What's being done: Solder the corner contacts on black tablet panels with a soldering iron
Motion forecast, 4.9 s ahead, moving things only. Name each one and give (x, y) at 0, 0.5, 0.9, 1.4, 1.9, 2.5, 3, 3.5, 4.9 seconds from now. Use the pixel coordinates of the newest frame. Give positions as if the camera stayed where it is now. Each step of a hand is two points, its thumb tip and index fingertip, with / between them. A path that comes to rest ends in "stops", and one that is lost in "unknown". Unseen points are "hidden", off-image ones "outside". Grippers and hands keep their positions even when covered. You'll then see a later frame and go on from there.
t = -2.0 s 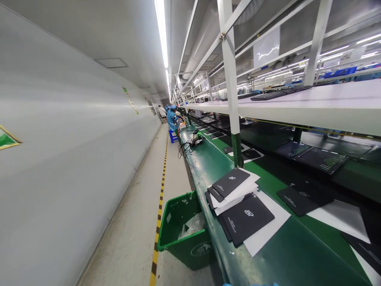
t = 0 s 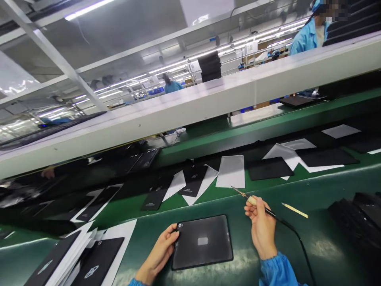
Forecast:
soldering iron: (258, 204) (216, 233) (196, 243) (194, 243) (194, 242) (191, 237) (193, 240) (196, 243) (257, 199)
black tablet panel: (202, 241) (191, 246) (186, 242) (188, 242) (188, 243) (188, 244) (188, 245) (189, 245) (199, 222)
left hand: (181, 234)/(181, 228) (181, 236)/(182, 233) (178, 238)/(179, 234) (179, 238)/(179, 234) (179, 237)/(179, 234) (179, 238)/(179, 235) (180, 238)/(180, 235) (181, 239)/(180, 235) (188, 219)/(188, 215)
right hand: (258, 198)/(253, 199) (213, 230)/(212, 226) (193, 244)/(189, 241) (191, 245)/(186, 243) (191, 243)/(186, 242) (186, 237)/(182, 238) (189, 240)/(184, 239) (191, 241)/(187, 239) (256, 195)/(254, 193)

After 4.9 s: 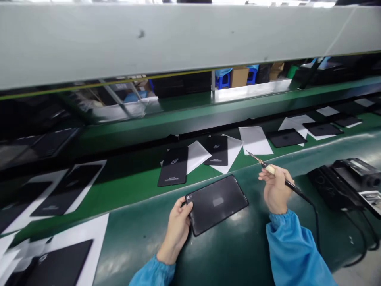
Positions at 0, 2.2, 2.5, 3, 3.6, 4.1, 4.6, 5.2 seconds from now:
soldering iron: (275, 172) (284, 173) (275, 174) (255, 175) (241, 195) (218, 232) (216, 232) (216, 230)
black tablet panel: (217, 204) (274, 147) stops
black tablet panel: (217, 150) hidden hidden hidden (219, 219) (225, 218) stops
right hand: (277, 169)/(271, 168) (288, 166)/(277, 166) (276, 166)/(268, 167) (257, 170)/(249, 169) (238, 193)/(232, 191) (211, 234)/(205, 234) (210, 236)/(202, 235) (209, 232)/(202, 232)

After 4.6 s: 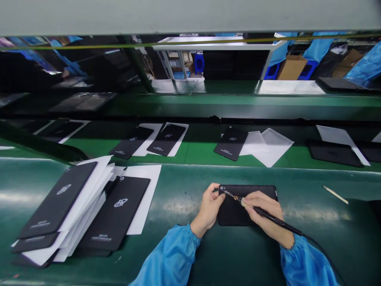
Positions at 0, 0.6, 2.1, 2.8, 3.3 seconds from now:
soldering iron: (256, 208) (259, 206) (257, 205) (257, 209) (278, 198)
right hand: (248, 209)/(243, 206) (251, 205)/(246, 203) (249, 204)/(244, 202) (251, 204)/(246, 203) (272, 191)/(267, 189)

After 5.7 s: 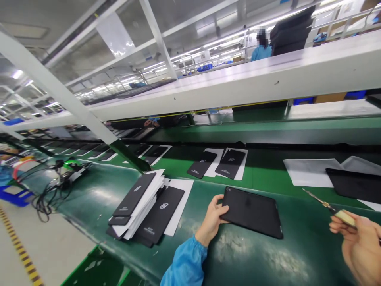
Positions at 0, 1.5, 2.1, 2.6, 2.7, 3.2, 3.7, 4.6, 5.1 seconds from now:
soldering iron: (348, 220) (315, 206) (274, 223) (270, 232) (270, 233) (271, 232) (273, 226) (272, 223) (268, 224)
black tablet panel: (251, 211) (253, 224) (253, 225) (254, 220) stops
left hand: (230, 205)/(225, 197) (234, 205)/(234, 204) (243, 214)/(241, 211) stops
right hand: (354, 216)/(347, 217) (318, 203)/(310, 199) (265, 218)/(263, 216) (264, 232)/(258, 228) (265, 232)/(259, 227) (264, 231)/(258, 226) (267, 224)/(261, 222) (262, 219)/(258, 217) (259, 220)/(254, 218)

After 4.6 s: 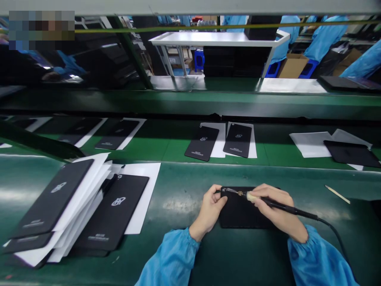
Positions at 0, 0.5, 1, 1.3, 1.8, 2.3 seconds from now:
soldering iron: (264, 202) (259, 203) (263, 208) (262, 207) (262, 210) (340, 179)
black tablet panel: (251, 207) (250, 207) (250, 206) (250, 207) (250, 206) (256, 192)
left hand: (230, 197)/(225, 193) (230, 197)/(224, 192) (230, 197)/(224, 193) (230, 197)/(225, 193) (231, 196)/(224, 192) (235, 182)/(230, 179)
right hand: (253, 199)/(249, 198) (249, 201)/(244, 200) (257, 205)/(252, 203) (255, 204)/(251, 203) (258, 204)/(253, 203) (346, 175)/(332, 174)

